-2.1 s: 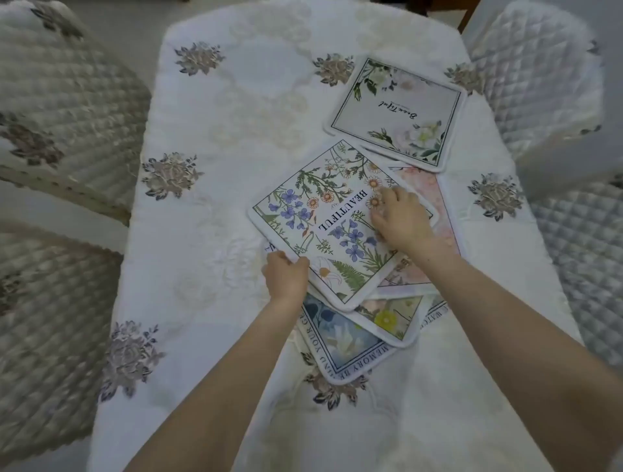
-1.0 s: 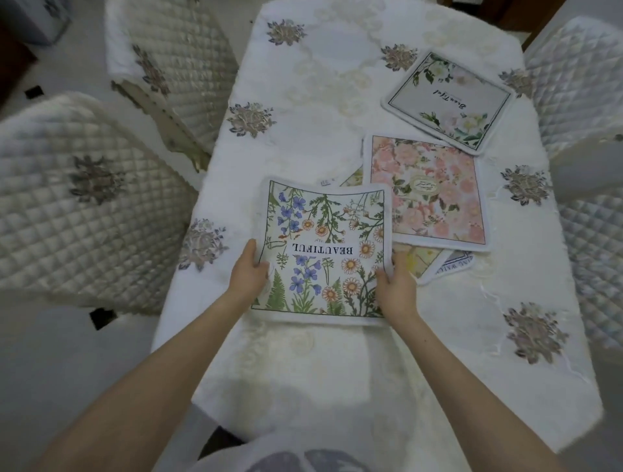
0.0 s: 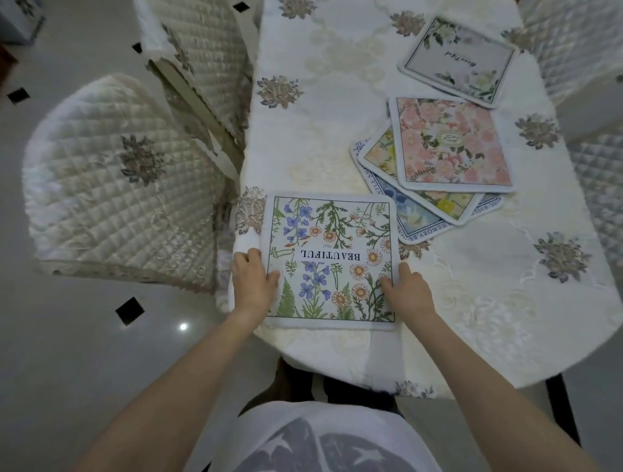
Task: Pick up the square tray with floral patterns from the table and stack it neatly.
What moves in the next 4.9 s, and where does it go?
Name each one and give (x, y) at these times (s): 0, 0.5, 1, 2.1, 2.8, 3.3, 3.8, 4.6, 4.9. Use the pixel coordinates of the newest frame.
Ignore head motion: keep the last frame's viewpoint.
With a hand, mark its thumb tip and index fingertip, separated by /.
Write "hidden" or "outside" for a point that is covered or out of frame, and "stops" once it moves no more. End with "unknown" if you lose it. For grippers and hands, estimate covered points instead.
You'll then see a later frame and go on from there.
pink rose tray: (450, 143) (450, 143) (450, 143) (452, 154) (343, 235) (332, 248) (332, 255) (326, 255) (326, 255)
green tray with yellow and pink flowers: (438, 201) (438, 201) (438, 201) (438, 201) (438, 201) (438, 201) (438, 201) (438, 201) (436, 154)
left hand: (275, 274)/(260, 260) (356, 225)/(353, 216) (424, 175)/(413, 166) (403, 162)/(402, 154) (287, 249)/(281, 237) (272, 271)/(259, 263) (265, 273)/(259, 269) (415, 204)/(406, 199) (421, 189)/(414, 195)
right hand: (385, 276)/(398, 279) (417, 235)/(426, 237) (473, 183)/(479, 171) (516, 167)/(513, 162) (411, 253)/(409, 247) (396, 267)/(399, 266) (402, 274)/(395, 286) (449, 197)/(456, 188) (450, 163)/(453, 149)

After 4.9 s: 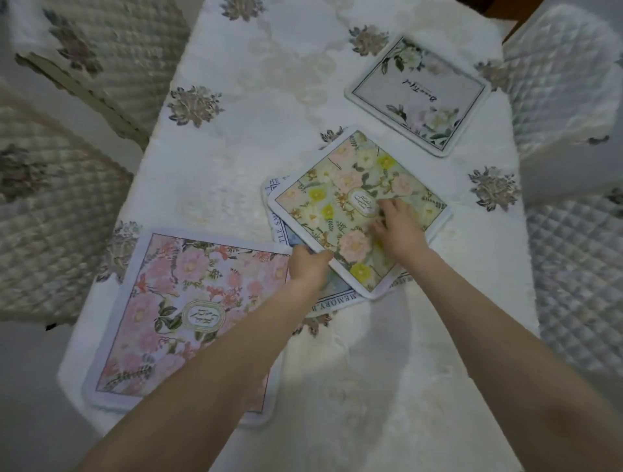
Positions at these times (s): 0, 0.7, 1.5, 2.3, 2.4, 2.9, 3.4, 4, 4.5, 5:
green tray with yellow and pink flowers: (360, 206) (366, 214) (226, 311) (204, 317) stops
blue floral tray with lettered border: (334, 287) (334, 287) (334, 287) (334, 287) (334, 287) (334, 287) (342, 231) (363, 226) (389, 201) (221, 287)
left hand: (329, 250)/(322, 255) (315, 246)/(310, 232) (139, 291)/(139, 273) (113, 313)/(119, 308) (115, 310)/(117, 304) (248, 295)/(240, 272) (292, 229)/(272, 216) (313, 208)/(314, 195) (344, 205)/(341, 178) (169, 262)/(175, 234)
right hand: (372, 221)/(381, 202) (422, 173)/(424, 177) (304, 317)/(305, 325) (276, 336)/(276, 338) (275, 336)/(273, 336) (333, 299)/(346, 293) (385, 248)/(421, 227) (426, 228)/(429, 225) (456, 218)/(465, 202) (286, 302)/(287, 312)

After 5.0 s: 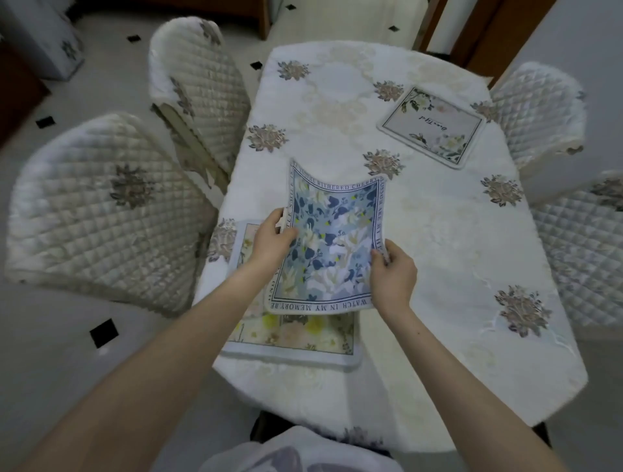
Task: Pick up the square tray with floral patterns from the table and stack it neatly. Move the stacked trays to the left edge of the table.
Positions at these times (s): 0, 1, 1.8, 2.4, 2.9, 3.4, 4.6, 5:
blue floral tray with lettered border: (329, 243) (292, 289) (292, 287) (293, 289) (308, 273) stops
left hand: (293, 226)/(292, 210) (242, 276)/(218, 262) (246, 281)/(228, 263) (245, 283)/(225, 267) (311, 243)/(314, 232) (424, 342)/(427, 307) outside outside
right hand: (376, 251)/(377, 258) (348, 312)/(362, 310) (341, 306)/(351, 312) (345, 305)/(356, 300) (361, 266)/(369, 254) (474, 367)/(489, 343) outside outside

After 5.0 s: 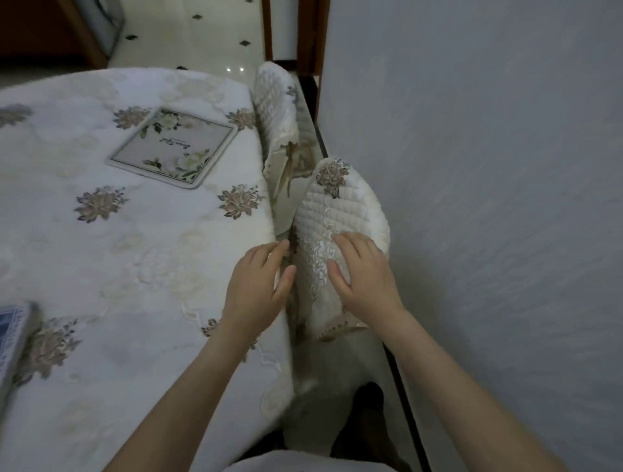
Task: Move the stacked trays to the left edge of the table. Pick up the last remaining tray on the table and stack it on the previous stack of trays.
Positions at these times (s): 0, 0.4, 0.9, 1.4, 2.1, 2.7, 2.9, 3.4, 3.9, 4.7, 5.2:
white tray with corner flowers and cursive text: (173, 145) (173, 145) (173, 145) (173, 145) (173, 145) (178, 144) (179, 147) (174, 132) (194, 145) (266, 263) (245, 324)
left hand: (290, 265)/(284, 246) (338, 217)/(318, 207) (305, 187)/(287, 182) (265, 158)/(242, 161) (209, 121)/(190, 126) (176, 155)/(152, 169) (172, 166)/(155, 178) (170, 152)/(158, 148) (201, 166)/(188, 163) (297, 299)/(282, 311) (277, 380)/(256, 395)
right hand: (332, 260)/(335, 240) (372, 204)/(362, 187) (326, 165)/(315, 155) (270, 142)/(255, 134) (219, 106)/(204, 104) (194, 126)/(183, 112) (196, 123)/(189, 107) (185, 101)/(178, 92) (203, 107)/(190, 97) (264, 211)/(246, 203) (248, 263)/(228, 254)

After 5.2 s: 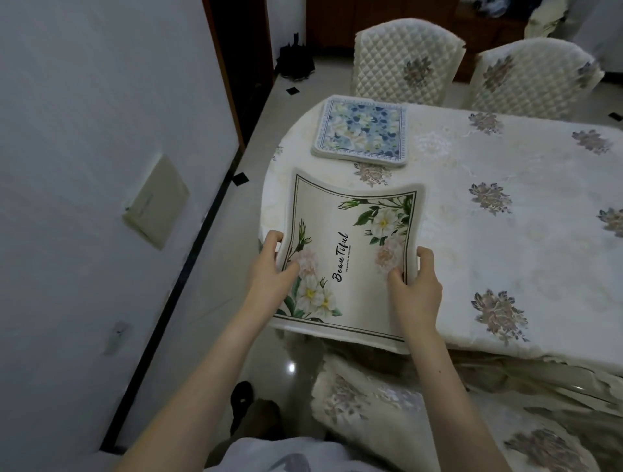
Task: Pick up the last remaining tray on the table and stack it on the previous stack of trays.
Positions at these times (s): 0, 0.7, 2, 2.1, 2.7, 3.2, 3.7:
white tray with corner flowers and cursive text: (345, 259) (240, 192) (317, 79) (322, 78) (358, 101) (360, 121) (361, 126)
left hand: (295, 264)/(292, 246) (200, 188)/(198, 172) (303, 66)/(308, 54) (309, 65)/(316, 54) (354, 83)/(362, 79) (355, 101)/(366, 97) (355, 105)/(367, 100)
right hand: (398, 268)/(409, 251) (284, 209)/(292, 195) (330, 101)/(337, 96) (331, 100)/(339, 93) (359, 123)/(366, 118) (355, 138)/(363, 147) (354, 146)/(357, 157)

